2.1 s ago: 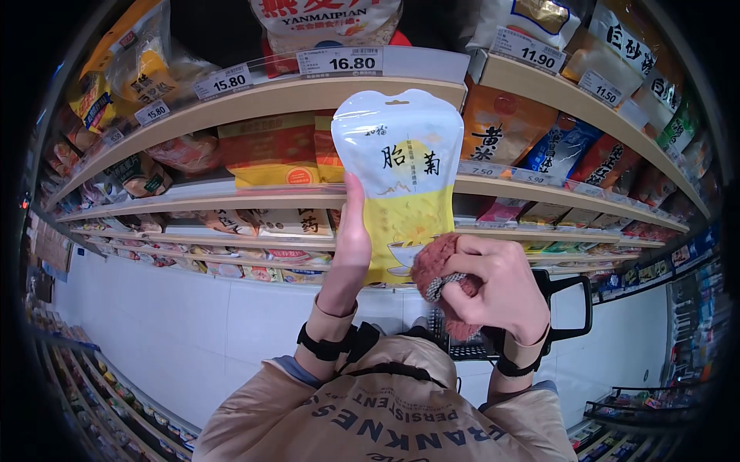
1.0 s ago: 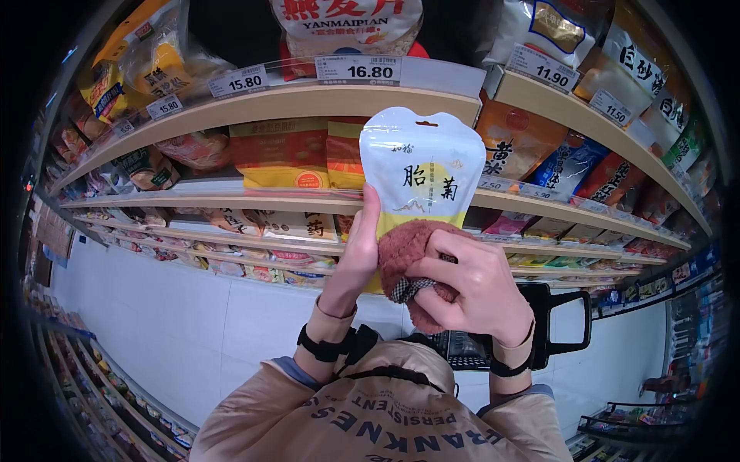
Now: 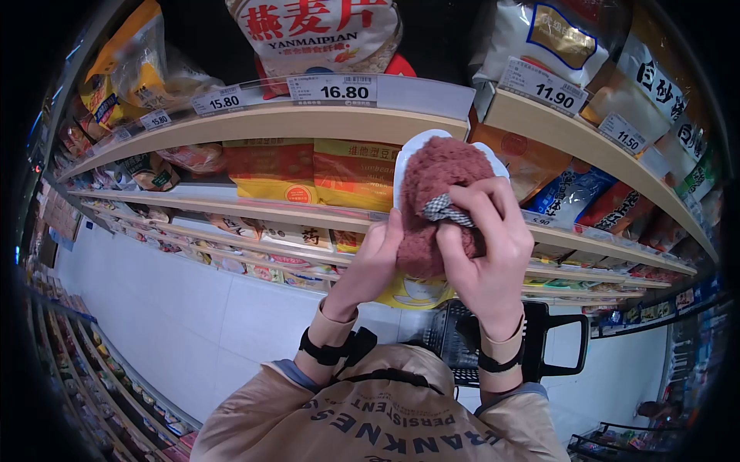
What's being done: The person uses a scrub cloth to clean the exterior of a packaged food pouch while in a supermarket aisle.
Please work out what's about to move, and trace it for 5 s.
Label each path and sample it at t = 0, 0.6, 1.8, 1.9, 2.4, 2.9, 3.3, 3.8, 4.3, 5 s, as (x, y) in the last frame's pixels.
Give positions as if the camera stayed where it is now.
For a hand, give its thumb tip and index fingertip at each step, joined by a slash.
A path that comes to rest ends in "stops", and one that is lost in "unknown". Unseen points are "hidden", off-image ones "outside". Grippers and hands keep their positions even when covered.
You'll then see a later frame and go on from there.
white and yellow chrysanthemum tea pouch: (437, 219) (435, 239) (390, 232) (386, 224) (386, 220) (368, 217) (384, 236) (423, 191) (383, 228) (403, 246)
reddish-brown scrub cloth: (439, 199) (437, 207) (376, 282) (371, 301) (373, 302) (452, 259) (448, 279) (469, 240) (433, 241) (465, 197)
left hand: (399, 207)/(424, 211) (397, 218)/(429, 235) (335, 208)/(401, 214) (327, 203)/(387, 199) (327, 205)/(391, 199) (315, 209)/(362, 193) (383, 243)/(389, 223) (412, 266)/(388, 197) (319, 223)/(406, 222) (355, 233)/(424, 234)
right hand: (439, 225)/(436, 199) (442, 235)/(444, 206) (378, 322)/(378, 312) (385, 330)/(385, 322) (379, 332)/(378, 325) (481, 263)/(485, 246) (397, 276)/(421, 247) (409, 264)/(454, 238) (448, 270)/(452, 240) (453, 242)/(451, 209)

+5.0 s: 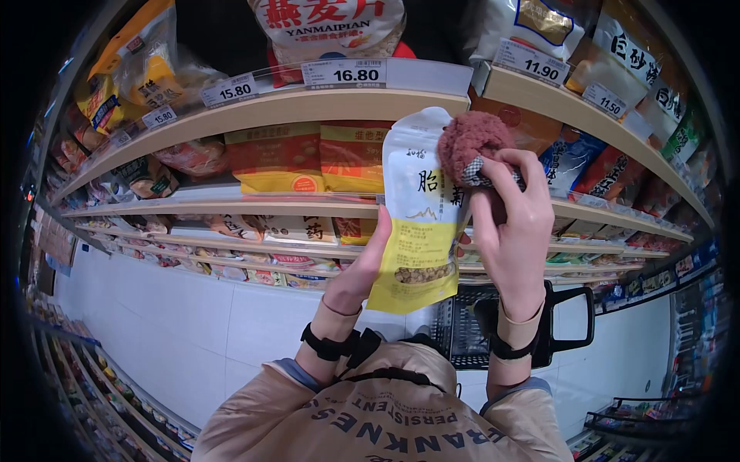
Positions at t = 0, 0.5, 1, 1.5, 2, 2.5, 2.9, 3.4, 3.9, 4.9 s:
white and yellow chrysanthemum tea pouch: (421, 213) (416, 211) (398, 198) (384, 192) (384, 193) (382, 194) (428, 192) (432, 222) (496, 292) (464, 313)
reddish-brown scrub cloth: (478, 156) (468, 160) (443, 213) (414, 273) (401, 249) (471, 189) (505, 204) (502, 224) (559, 280) (499, 311)
left hand: (376, 202)/(438, 201) (370, 203)/(441, 204) (333, 190)/(409, 181) (326, 182)/(418, 178) (321, 189)/(407, 178) (334, 197)/(402, 184) (432, 256)/(378, 167) (440, 275)/(401, 197) (523, 277)/(518, 265) (495, 317)/(488, 312)
right hand: (471, 198)/(467, 166) (478, 199)/(473, 172) (463, 243)/(452, 227) (443, 294)/(433, 289) (430, 273)/(416, 260) (496, 218)/(494, 193) (525, 201)/(523, 198) (481, 232)/(496, 225) (549, 289)/(552, 280) (496, 305)/(498, 306)

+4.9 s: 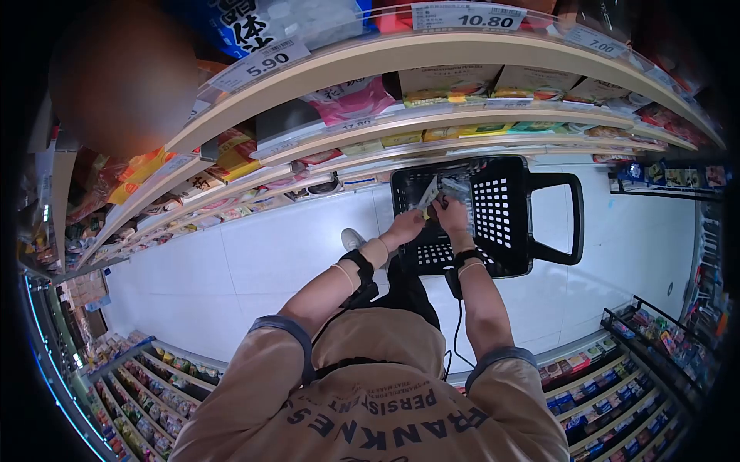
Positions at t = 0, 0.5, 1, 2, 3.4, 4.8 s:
white and yellow chrysanthemum tea pouch: (429, 199) (428, 206) (421, 213) stops
reddish-brown scrub cloth: (442, 208) (456, 214) (431, 183) (337, 205) (346, 218) (166, 236)
white and yellow chrysanthemum tea pouch: hidden hidden hidden hidden (294, 113) (147, 228)
left hand: (426, 221)/(421, 213) (429, 211)/(428, 208) (418, 194)/(422, 188) (286, 91)/(292, 80) (272, 107)/(265, 94) (141, 251)/(156, 234)
right hand: (434, 201)/(441, 200) (454, 198)/(461, 201) (425, 156)/(425, 160) (318, 202)/(337, 196) (329, 213)/(346, 210) (154, 227)/(162, 218)

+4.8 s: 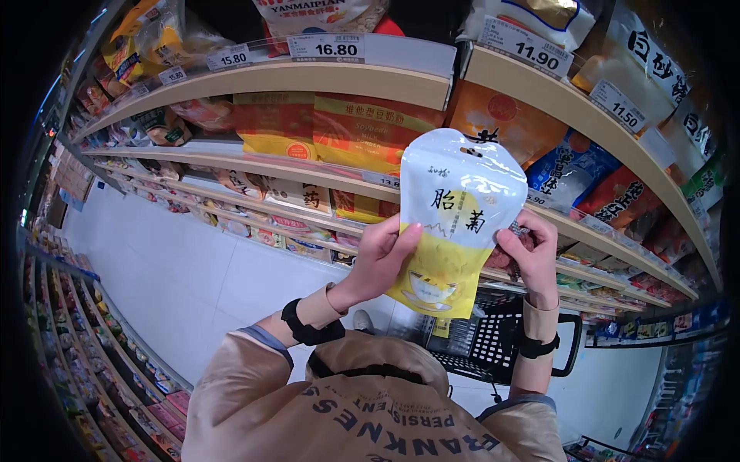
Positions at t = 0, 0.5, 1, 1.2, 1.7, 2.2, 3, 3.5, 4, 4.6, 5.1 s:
reddish-brown scrub cloth: (509, 248) (489, 174) (465, 201) (461, 201) (449, 200) (452, 196) (446, 183) (446, 179) (414, 172) hidden hidden
white and yellow chrysanthemum tea pouch: (453, 225) (408, 154) (378, 161) (369, 160) (362, 177) (366, 161) (366, 166) (367, 161) (387, 115) (414, 145) (387, 153)
left hand: (418, 232)/(431, 231) (360, 153)/(384, 156) (299, 175)/(328, 194) (287, 178)/(318, 196) (293, 160)/(334, 168) (295, 159)/(332, 172) (302, 147)/(340, 156) (350, 203)/(354, 157) (355, 206)/(351, 150) (357, 186)/(358, 154) (344, 196)/(350, 168)
right hand: (494, 236)/(497, 235) (468, 172)/(471, 144) (442, 192)/(458, 157) (434, 196)/(453, 155) (433, 184)/(436, 159) (431, 186)/(440, 159) (429, 177)/(436, 149) (427, 173)/(434, 172) (373, 190)/(421, 177) (428, 180)/(431, 167) (413, 188)/(414, 167)

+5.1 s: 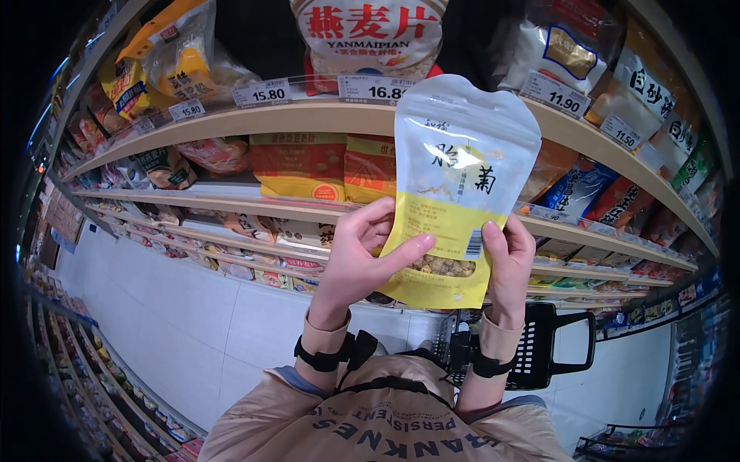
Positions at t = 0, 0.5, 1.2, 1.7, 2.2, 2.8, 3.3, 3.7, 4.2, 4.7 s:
reddish-brown scrub cloth: hidden hidden hidden hidden hidden hidden (524, 221) (462, 217) (449, 213) (472, 179)
white and yellow chrysanthemum tea pouch: (456, 196) (452, 200) (470, 204) (465, 206) (459, 204) (455, 210) (435, 204) (442, 199) (442, 200) (457, 212)
left hand: (429, 240)/(425, 213) (432, 240)/(430, 210) (440, 261)/(434, 229) (402, 228)/(397, 249) (401, 210)/(425, 228) (408, 214)/(439, 223) (403, 215)/(425, 214) (421, 219)/(432, 214) (443, 249)/(432, 221) (452, 264)/(446, 233)
right hand: (478, 225)/(472, 206) (480, 229)/(476, 207) (491, 247)/(493, 217) (491, 249)/(492, 221) (497, 228)/(486, 210) (492, 227)/(480, 218) (556, 224)/(555, 210) (445, 250)/(469, 226) (451, 244)/(455, 219) (472, 213)/(479, 183)

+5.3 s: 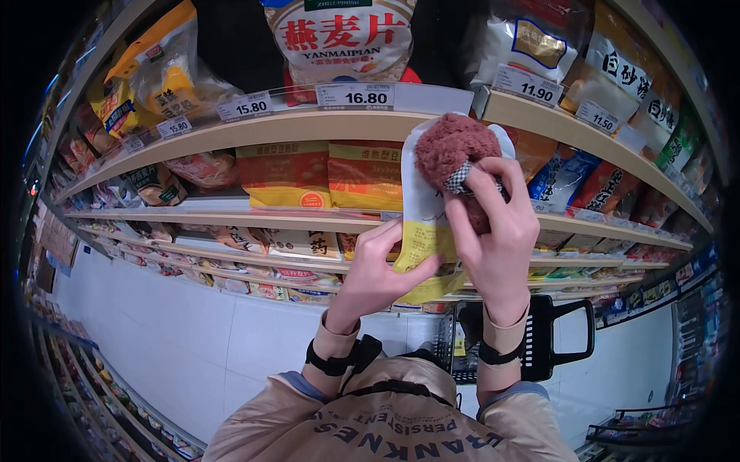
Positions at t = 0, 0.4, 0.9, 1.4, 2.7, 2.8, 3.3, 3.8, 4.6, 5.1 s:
reddish-brown scrub cloth: (459, 165) (470, 160) (504, 152) (455, 163) (432, 211) (428, 230) (445, 189) (476, 179) (417, 249) (450, 252)
white and yellow chrysanthemum tea pouch: (443, 210) (444, 206) (432, 202) (427, 202) (424, 205) (417, 200) (423, 202) (414, 202) (412, 199) (403, 192)
left hand: (437, 261)/(431, 232) (438, 260)/(433, 234) (426, 252)/(422, 223) (424, 253)/(417, 227) (390, 218)/(400, 226) (378, 211)/(395, 219) (385, 217)/(396, 230) (369, 213)/(393, 222) (369, 209)/(390, 221) (356, 202)/(385, 210)
right hand: (467, 199)/(474, 168) (450, 195)/(457, 167) (494, 172)/(504, 153) (464, 186)/(470, 163) (430, 241)/(428, 220) (433, 253)/(430, 234) (442, 217)/(443, 195) (473, 202)/(477, 182) (417, 275)/(415, 254) (460, 275)/(456, 260)

